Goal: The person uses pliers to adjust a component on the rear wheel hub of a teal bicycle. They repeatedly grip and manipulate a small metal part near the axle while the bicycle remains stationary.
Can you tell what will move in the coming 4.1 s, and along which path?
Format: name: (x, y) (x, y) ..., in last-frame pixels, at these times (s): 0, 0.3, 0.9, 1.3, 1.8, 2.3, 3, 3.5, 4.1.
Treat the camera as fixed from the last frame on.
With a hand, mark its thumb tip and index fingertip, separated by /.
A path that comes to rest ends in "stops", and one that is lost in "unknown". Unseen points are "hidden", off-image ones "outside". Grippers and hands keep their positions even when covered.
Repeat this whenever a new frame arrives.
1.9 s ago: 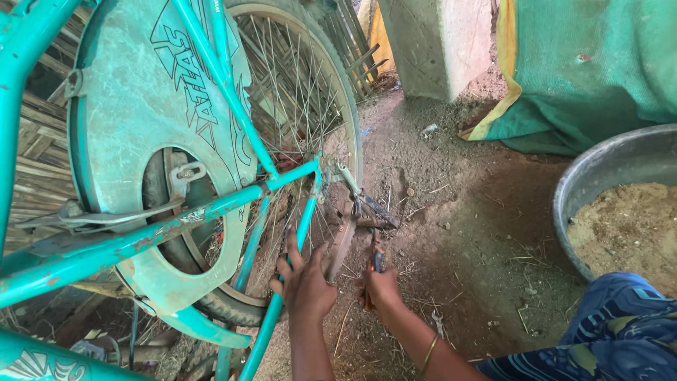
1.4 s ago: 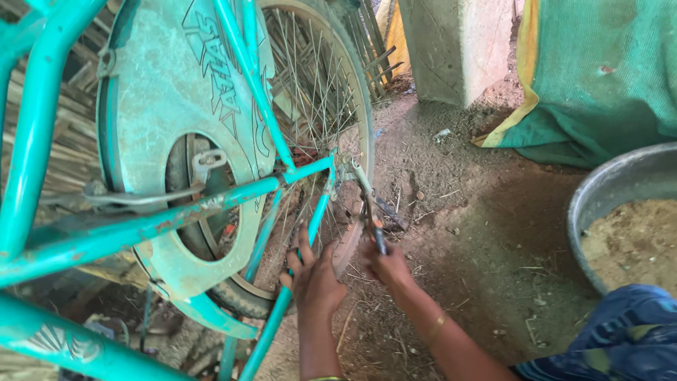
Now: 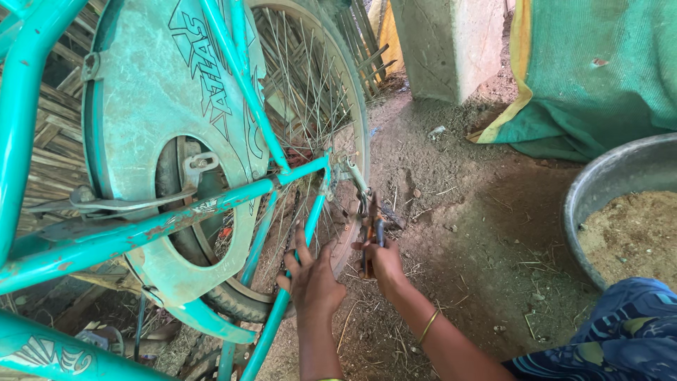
pliers with orange and dark handles: (376, 226) (378, 223) (379, 222) (384, 236) (410, 226) (362, 237) (367, 267) (374, 271) (365, 270)
right hand: (367, 252)/(367, 238) (369, 248)/(368, 237) (371, 251)/(369, 243) (395, 254)/(396, 249) (401, 250)/(403, 248) (357, 263)/(353, 261) (365, 290)/(363, 289) (369, 300)/(364, 291) (356, 295)/(355, 289)

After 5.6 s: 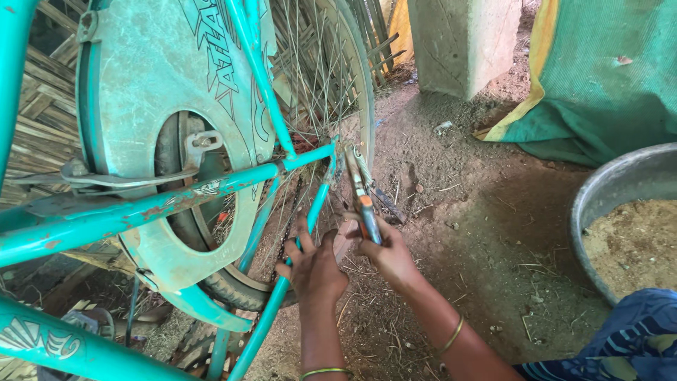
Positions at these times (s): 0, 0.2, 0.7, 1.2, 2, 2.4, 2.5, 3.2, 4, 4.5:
pliers with orange and dark handles: (364, 202) (369, 207) (352, 224) (354, 223) (370, 225) (371, 224) (373, 223) (378, 229) (388, 217) (379, 206)
left hand: (331, 280)/(333, 232) (332, 279)/(333, 233) (326, 270)/(333, 231) (333, 279)/(334, 233) (331, 277)/(334, 231) (331, 281)/(333, 233) (331, 281)/(334, 233) (332, 279)/(333, 231) (374, 221)/(370, 220) (376, 207)/(384, 211)
right hand: (360, 247)/(351, 215) (365, 250)/(360, 223) (352, 268)/(344, 240) (354, 263)/(352, 235) (373, 249)/(362, 231) (373, 241)/(362, 231) (373, 239)/(363, 231) (382, 236)/(365, 230) (382, 215)/(375, 217) (383, 227)/(380, 225)

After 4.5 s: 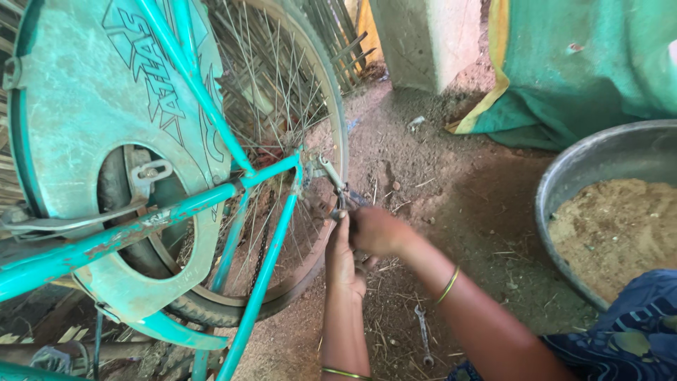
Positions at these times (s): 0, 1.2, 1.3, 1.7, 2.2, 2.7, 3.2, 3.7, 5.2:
pliers with orange and dark handles: (347, 215) (301, 209) (291, 216) (281, 217) (342, 220) (340, 214) (348, 213) (346, 214) (343, 211)
left hand: (343, 217)/(354, 218) (303, 224)/(327, 210) (330, 230)/(323, 195) (306, 214)/(319, 207) (345, 234)/(353, 236) (340, 231)/(349, 228) (356, 217)/(357, 210) (358, 223)/(361, 217) (345, 220)/(347, 220)
right hand: (352, 235)/(350, 233) (320, 251)/(319, 247) (317, 248)/(313, 238) (311, 230)/(321, 214) (377, 209)/(374, 219) (374, 205)/(366, 199) (373, 208)/(366, 201) (365, 212)/(359, 198) (375, 198)/(366, 196)

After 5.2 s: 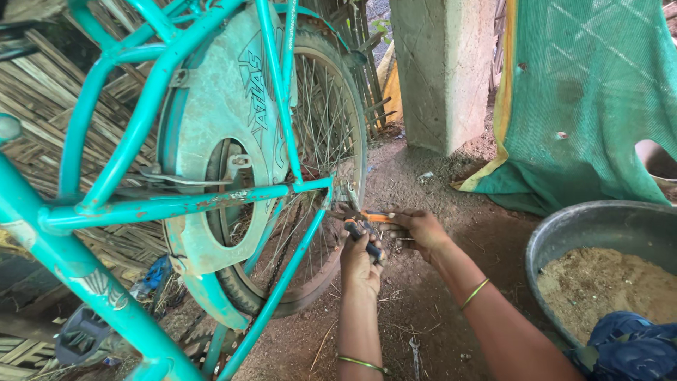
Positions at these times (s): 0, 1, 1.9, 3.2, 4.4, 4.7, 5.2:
pliers with orange and dark handles: (365, 222) (364, 225) (366, 225) (363, 228) (358, 235) (357, 237) (373, 238)
left hand: (367, 230)/(367, 230) (368, 227)/(369, 221) (354, 210)/(375, 228) (346, 229)/(364, 230) (371, 246)/(367, 236) (364, 242)/(368, 239) (376, 240)/(378, 232)
right hand: (394, 215)/(385, 214) (380, 225)/(370, 221) (375, 244)/(367, 230) (379, 218)/(363, 235) (380, 229)/(378, 237) (371, 236)/(377, 250) (389, 246)/(398, 249)

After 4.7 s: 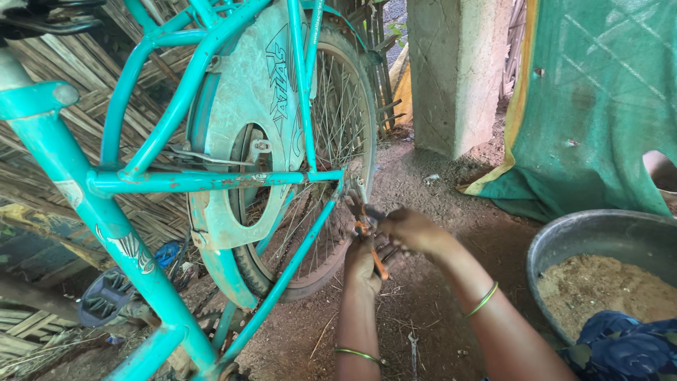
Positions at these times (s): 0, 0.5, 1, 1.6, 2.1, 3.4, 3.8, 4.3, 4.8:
pliers with orange and dark handles: (366, 226) (381, 229) (383, 226) (376, 230) (374, 221) (379, 223) stops
left hand: (372, 232)/(375, 230) (383, 232)/(385, 224) (386, 227)/(391, 232) (372, 221)/(380, 229) (382, 210)/(387, 222) (402, 220)/(386, 230) (399, 222)/(373, 220) (389, 216)/(387, 225) (386, 223)/(387, 228)
right hand: (380, 226)/(385, 240) (395, 238)/(404, 242) (406, 235)/(405, 242) (392, 239)/(386, 235) (387, 239)/(385, 247) (395, 242)/(389, 244) (393, 242)/(388, 244) (402, 213)/(389, 242) (395, 252)/(385, 234)

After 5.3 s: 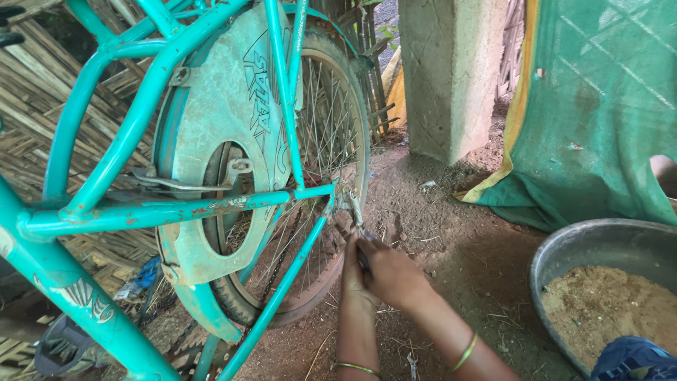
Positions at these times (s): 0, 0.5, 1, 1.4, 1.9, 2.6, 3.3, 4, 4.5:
pliers with orange and dark handles: (361, 252) (362, 263) (362, 239) (361, 240) (366, 233) (363, 228) (363, 233) (363, 237) (365, 241)
left hand: (350, 231)/(370, 237) (358, 244)/(367, 249) (366, 244)/(364, 251) (362, 239)/(370, 252) (389, 229)/(385, 240) (383, 221)/(392, 226) (399, 237)/(404, 245) (385, 238)/(397, 255) (386, 245)/(388, 260)
right hand: (369, 273)/(364, 241) (366, 256)/(366, 251) (380, 255)/(379, 259) (383, 245)/(380, 235) (384, 251)/(378, 254) (386, 255)/(382, 254) (395, 248)/(387, 250) (393, 249)/(397, 263) (387, 256)/(385, 261)

